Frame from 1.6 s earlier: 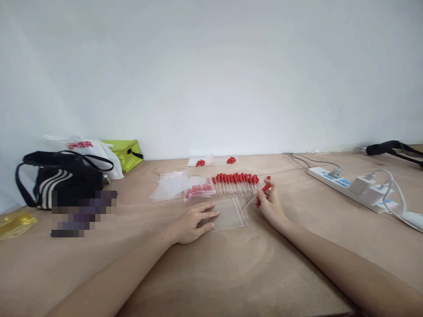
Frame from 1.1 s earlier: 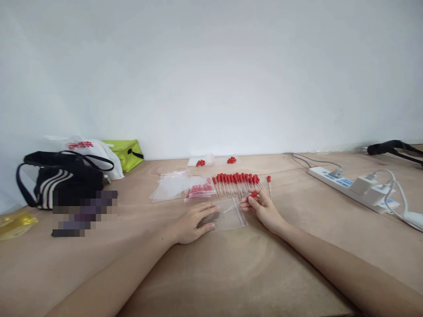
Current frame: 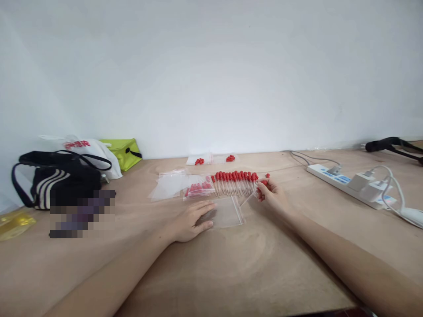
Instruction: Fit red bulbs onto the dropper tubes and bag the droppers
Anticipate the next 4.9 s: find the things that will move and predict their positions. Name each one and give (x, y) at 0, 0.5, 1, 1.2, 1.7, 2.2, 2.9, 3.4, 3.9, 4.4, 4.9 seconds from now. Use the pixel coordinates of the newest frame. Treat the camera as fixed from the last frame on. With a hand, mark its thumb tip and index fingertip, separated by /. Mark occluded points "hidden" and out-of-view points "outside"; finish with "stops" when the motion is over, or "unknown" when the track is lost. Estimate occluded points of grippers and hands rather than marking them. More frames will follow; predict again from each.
dropper with red bulb: (254, 192) (254, 194) (255, 194) (255, 194) (254, 196) (253, 196) (234, 207) (226, 211) (224, 215) stops
left hand: (212, 224)/(217, 206) (212, 224)/(217, 206) (213, 223)/(218, 206) (213, 223)/(217, 206) (212, 224)/(217, 206) (212, 223)/(217, 206) (212, 223)/(217, 205) (212, 222)/(217, 209) (212, 223)/(216, 207) (211, 223)/(217, 207) (212, 222)/(206, 221)
right hand: (258, 181)/(259, 186) (255, 184)/(256, 188) (258, 182)/(259, 186) (257, 183)/(258, 186) (257, 183)/(258, 187) (255, 185)/(257, 189) (239, 209)/(244, 204) (238, 209)/(236, 210) (236, 210)/(237, 214) (234, 207)/(240, 212) (264, 180)/(267, 178)

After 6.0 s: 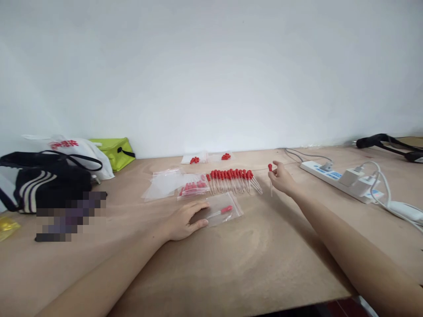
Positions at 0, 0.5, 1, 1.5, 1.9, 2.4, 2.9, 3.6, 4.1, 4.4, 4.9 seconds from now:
dropper with red bulb: (271, 178) (251, 187) (228, 205) (218, 209) (218, 209) (218, 209) (218, 209) hidden hidden hidden hidden
dropper with red bulb: hidden hidden hidden (253, 180) (254, 179) (253, 177) (244, 189) (222, 206) (219, 205) stops
dropper with red bulb: hidden hidden hidden hidden hidden hidden hidden (255, 181) (255, 181) (259, 182) (261, 168)
right hand: (268, 175)/(271, 166) (250, 184)/(258, 178) (231, 204)/(236, 201) (242, 190)/(242, 193) (251, 181)/(251, 179) (249, 176)/(252, 169) (244, 185)/(252, 183) (229, 201)/(230, 203) (253, 182)/(253, 181) (258, 185)/(259, 182) (271, 169)/(268, 173)

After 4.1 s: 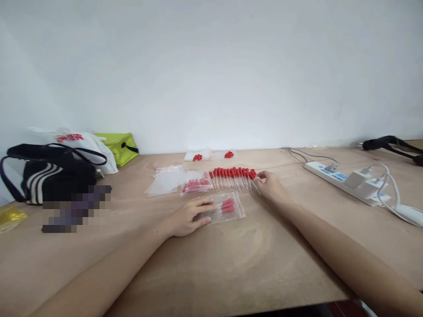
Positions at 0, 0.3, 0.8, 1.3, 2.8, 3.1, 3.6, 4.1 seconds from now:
dropper with red bulb: (258, 180) (261, 181) (264, 167) (262, 186) (253, 197) (239, 201) (233, 200) (224, 203)
right hand: (256, 181)/(255, 180) (260, 184)/(261, 181) (274, 169)/(271, 173) (258, 176)/(260, 182) (250, 203)/(247, 203) (243, 203)/(238, 198) (242, 201)/(242, 201) (238, 201)/(236, 198)

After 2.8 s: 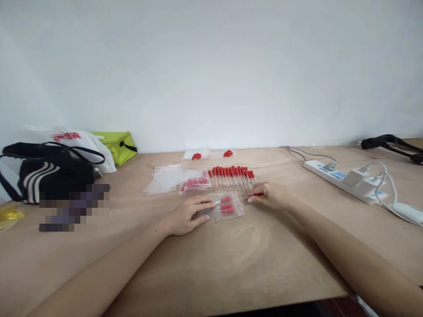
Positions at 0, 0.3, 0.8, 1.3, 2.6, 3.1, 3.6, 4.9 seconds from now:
dropper with red bulb: (251, 195) (238, 200) (232, 198) (222, 202) hidden hidden hidden hidden
dropper with red bulb: (255, 179) (255, 179) (255, 179) (255, 179) (264, 180) (251, 186) (248, 188) (231, 198)
right hand: (249, 202)/(245, 201) (242, 202)/(237, 197) (241, 200)/(240, 199) (236, 199)/(235, 197) (264, 179)/(264, 172) (250, 182)/(256, 171) (246, 184)/(252, 178) (238, 192)/(241, 191)

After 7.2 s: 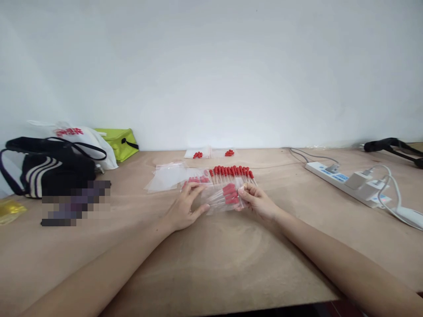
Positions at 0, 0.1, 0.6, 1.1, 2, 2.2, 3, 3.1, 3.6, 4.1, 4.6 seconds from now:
clear zip bag: (222, 198) (223, 190) (207, 199) (196, 174) stops
clear zip bag: hidden hidden hidden hidden (165, 174) (173, 180) (224, 212) (223, 212) (223, 209) stops
left hand: (206, 205)/(209, 187) (203, 199)/(203, 182) (212, 195)/(212, 192) (197, 173)/(197, 163) (164, 180)/(164, 183) unknown
right hand: (239, 191)/(243, 194) (243, 186)/(246, 189) (224, 212)/(223, 210) (234, 199)/(238, 202) (231, 203)/(235, 204) (232, 201)/(235, 203) (237, 203)/(241, 209) (238, 212)/(238, 214) (244, 234)/(231, 219) (253, 177)/(256, 176) (258, 173)/(262, 162)

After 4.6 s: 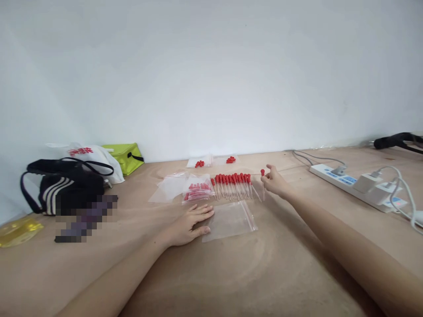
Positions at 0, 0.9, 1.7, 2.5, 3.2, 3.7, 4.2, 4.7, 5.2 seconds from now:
dropper with red bulb: (263, 183) (243, 211) (228, 221) stops
dropper with red bulb: hidden hidden (257, 187) (258, 184) (263, 191) (245, 203) (229, 214) stops
dropper with red bulb: hidden hidden hidden (255, 204) (255, 204) (255, 204) (259, 206) (264, 199) (259, 195)
right hand: (261, 180)/(265, 168) (247, 211)/(248, 209) (252, 193)/(254, 196) (260, 170)/(259, 176) (270, 176)/(272, 177) (253, 197)/(256, 198) (251, 198)/(253, 198) (260, 193)/(261, 183) (259, 189)/(265, 189)

